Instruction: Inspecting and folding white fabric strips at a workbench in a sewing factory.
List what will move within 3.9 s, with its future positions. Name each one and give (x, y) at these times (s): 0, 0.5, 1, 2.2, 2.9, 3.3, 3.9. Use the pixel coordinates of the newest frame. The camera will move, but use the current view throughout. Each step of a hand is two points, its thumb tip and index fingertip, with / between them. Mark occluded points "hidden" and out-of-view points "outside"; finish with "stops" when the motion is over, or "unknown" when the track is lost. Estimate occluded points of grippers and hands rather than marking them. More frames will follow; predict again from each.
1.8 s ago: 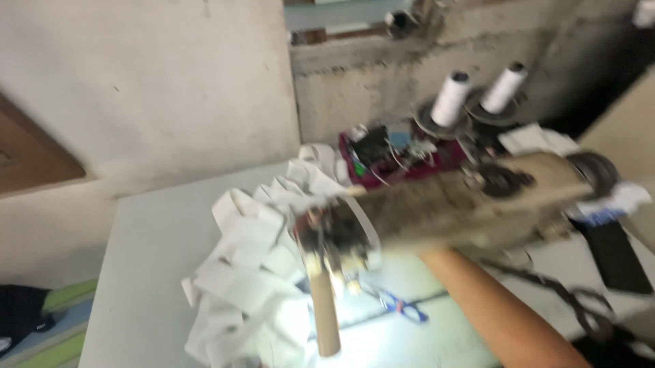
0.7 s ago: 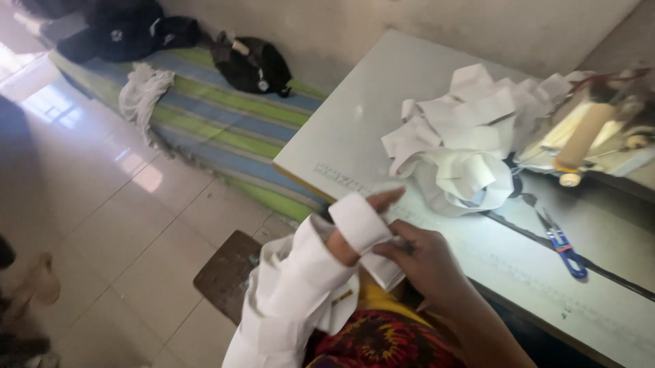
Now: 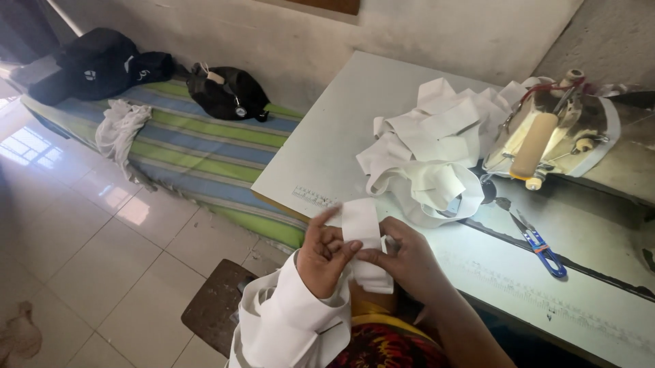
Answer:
bunch of white fabric loops: (287, 325) (280, 317) (260, 312) (237, 326) (257, 318) (262, 306) (287, 319)
white fabric loop: (364, 240) (361, 249) (334, 231) (364, 230) (439, 250) (352, 256) (371, 247)
clear pen with black tip: (390, 244) (389, 252) (399, 261) (463, 234) (459, 288) (456, 325) (418, 239)
left hand: (358, 243)/(336, 207) (354, 249)/(363, 235) (301, 218)/(295, 202) (277, 224)/(268, 222) (312, 232)/(313, 234) (329, 197)/(322, 189) (358, 231)/(374, 229)
right hand: (357, 253)/(365, 240) (368, 241)/(370, 249) (355, 264)/(361, 253) (445, 225)/(446, 223) (549, 249)/(534, 273) (408, 308)/(409, 315) (380, 233)/(384, 224)

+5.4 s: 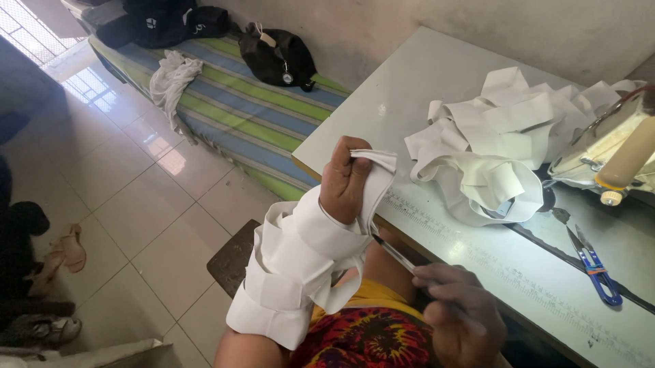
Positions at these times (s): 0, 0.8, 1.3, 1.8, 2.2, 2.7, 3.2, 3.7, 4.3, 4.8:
bunch of white fabric loops: (292, 268) (301, 273) (304, 275) (305, 278) (309, 279) (308, 281) (307, 282) (310, 284) (323, 291) (321, 289)
white fabric loop: (377, 184) (374, 199) (372, 204) (385, 217) (383, 216) (383, 215) (382, 217) (409, 229) (404, 230) (401, 231)
clear pen with black tip: (422, 274) (454, 301) (443, 298) (433, 289) (459, 308) (457, 313) (457, 307) (449, 299) (447, 283) (455, 284)
left hand: (364, 155)/(369, 156) (358, 172)/(367, 174) (355, 175)/(364, 176) (371, 188)/(377, 191) (367, 187)/(374, 190) (366, 189)/(372, 187) (365, 190)/(370, 189) (402, 202)/(407, 202) (383, 206)/(395, 209) (380, 210)/(391, 211)
right hand: (430, 302)/(435, 289) (468, 313)/(468, 301) (450, 312)/(453, 303) (425, 288)/(431, 284) (455, 307)/(462, 302) (456, 319)/(458, 313) (468, 327)/(483, 320) (438, 301)/(447, 291) (433, 272)/(438, 270) (443, 277)/(447, 275)

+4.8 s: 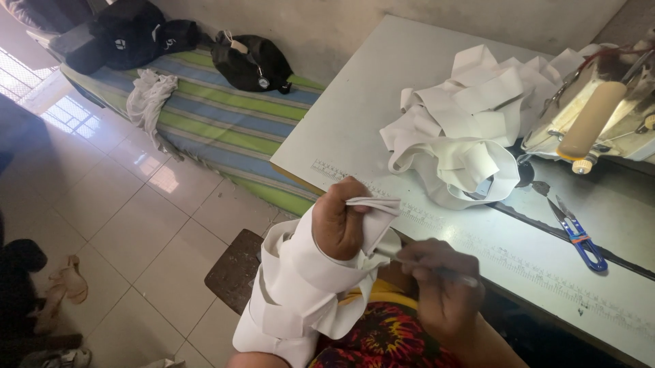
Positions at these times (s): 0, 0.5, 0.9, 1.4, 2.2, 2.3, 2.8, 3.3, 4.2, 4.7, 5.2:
bunch of white fabric loops: (302, 290) (308, 280) (310, 282) (305, 283) (308, 288) (309, 289) (297, 283) (311, 246) (285, 286) (298, 297) (285, 295)
white fabric loop: (376, 223) (366, 200) (375, 211) (375, 212) (361, 219) (363, 219) (373, 251) outside (471, 36) stops
clear pen with black tip: (432, 269) (456, 260) (435, 260) (404, 262) (412, 263) (409, 264) hidden hidden (401, 202) (417, 206) (395, 228)
left hand: (354, 204)/(363, 204) (357, 174)/(360, 164) (368, 184)/(370, 176) (370, 187)/(368, 178) (364, 183)/(369, 184) (365, 183)/(370, 183) (368, 226)/(369, 216) (314, 184)/(319, 177) (369, 167)/(383, 168) (371, 203)/(371, 187) (355, 196)/(355, 205)
right hand: (420, 263)/(423, 261) (457, 267)/(460, 264) (424, 262)/(429, 257) (395, 274)/(400, 266) (405, 278)/(408, 272) (396, 275)/(401, 268) (376, 246)/(372, 221) (427, 130)/(443, 109) (373, 196)/(376, 202) (379, 216)/(393, 211) (373, 217)/(371, 212)

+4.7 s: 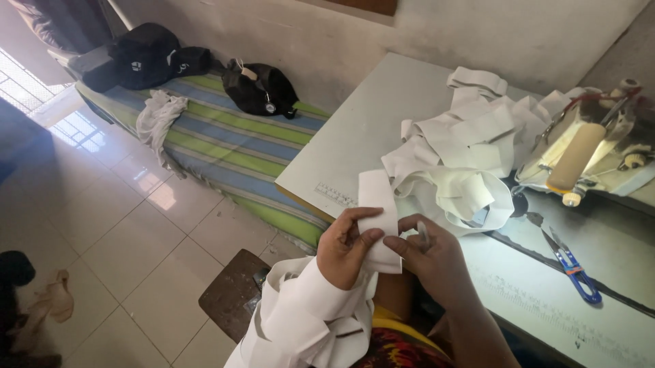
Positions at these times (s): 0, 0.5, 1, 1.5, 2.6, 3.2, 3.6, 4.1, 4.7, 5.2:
bunch of white fabric loops: (305, 322) (295, 319) (242, 296) (246, 295) (286, 296) (297, 312) (308, 315) (299, 304) (280, 296) (280, 298)
white fabric loop: (379, 223) (375, 227) (335, 206) (347, 213) (361, 241) (385, 248) (376, 224) (346, 205) (337, 199) (348, 208)
clear pen with black tip: (423, 235) (402, 256) (428, 237) (460, 249) (446, 317) (439, 250) (375, 249) (361, 280) (392, 316) (393, 290)
left hand: (379, 231)/(379, 215) (366, 224)/(365, 233) (235, 179)/(226, 183) (228, 193)/(239, 192) (347, 194)/(340, 183) (376, 228)/(390, 225) (358, 209)/(363, 210) (320, 178)/(326, 174) (317, 168)/(326, 167) (331, 181)/(336, 179)
right hand: (386, 244)/(399, 239) (381, 245)/(379, 240) (421, 237)/(421, 226) (433, 236)/(437, 229) (402, 304)/(392, 292) (397, 234)/(402, 225) (375, 241)/(391, 226) (359, 266)/(365, 264) (372, 312)/(378, 303) (378, 291)/(377, 284)

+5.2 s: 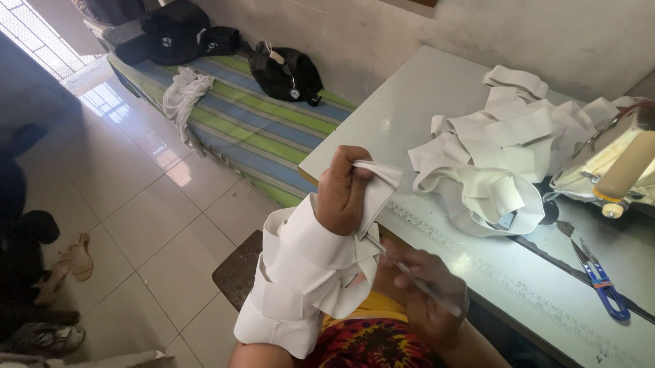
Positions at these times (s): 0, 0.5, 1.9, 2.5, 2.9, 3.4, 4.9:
bunch of white fabric loops: (303, 276) (307, 282) (317, 286) (325, 286) (322, 285) (329, 284) (325, 262)
white fabric loop: (378, 194) (386, 211) (395, 214) (402, 222) (387, 215) (393, 222) (532, 29)
clear pen with black tip: (418, 280) (411, 268) (422, 266) (433, 255) (480, 284) (452, 276) hidden
left hand: (363, 165)/(368, 164) (368, 181)/(373, 181) (374, 188)/(382, 190) (379, 193)/(389, 195) (379, 179)/(384, 170) (389, 188)/(392, 178) (360, 178)/(363, 166)
right hand: (401, 280)/(402, 273) (394, 260)/(399, 253) (407, 256)/(407, 251) (418, 250)/(423, 245) (467, 279)/(469, 277) (435, 277)/(440, 266) (431, 180)/(442, 163)

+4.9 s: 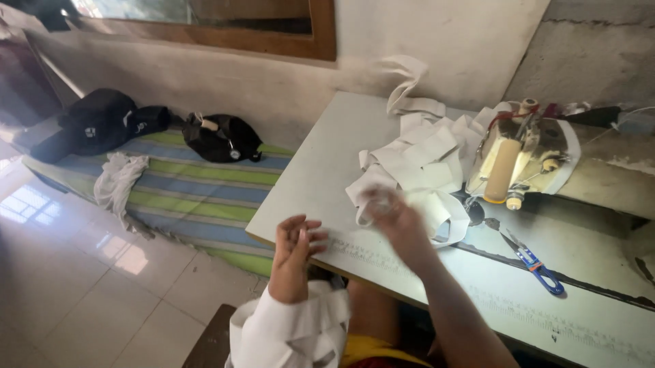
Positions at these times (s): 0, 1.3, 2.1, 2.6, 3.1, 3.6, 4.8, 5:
bunch of white fabric loops: (289, 327) (284, 354) (242, 357) (244, 362) (284, 343) (309, 347) (284, 334) (285, 334)
white fabric loop: (403, 80) (376, 105) stops
white fabric loop: hidden (371, 290) (327, 243) (376, 248) (361, 281) (391, 277) (330, 225) (333, 227)
clear pen with black tip: hidden (390, 254) (447, 254) (493, 259) (473, 271) (451, 283) (390, 332) (387, 334)
left hand: (302, 232)/(304, 219) (359, 254)/(356, 251) (222, 231)/(232, 229) (263, 250)/(271, 245) (341, 226)/(346, 218) (379, 256)/(390, 257) (307, 195)/(315, 196) (310, 199)/(317, 198)
right hand: (366, 218)/(371, 200) (373, 254)/(378, 263) (415, 254)/(416, 247) (475, 233)/(471, 237) (407, 349)/(395, 339) (405, 265)/(409, 255) (398, 361)/(407, 350) (376, 352)/(383, 340)

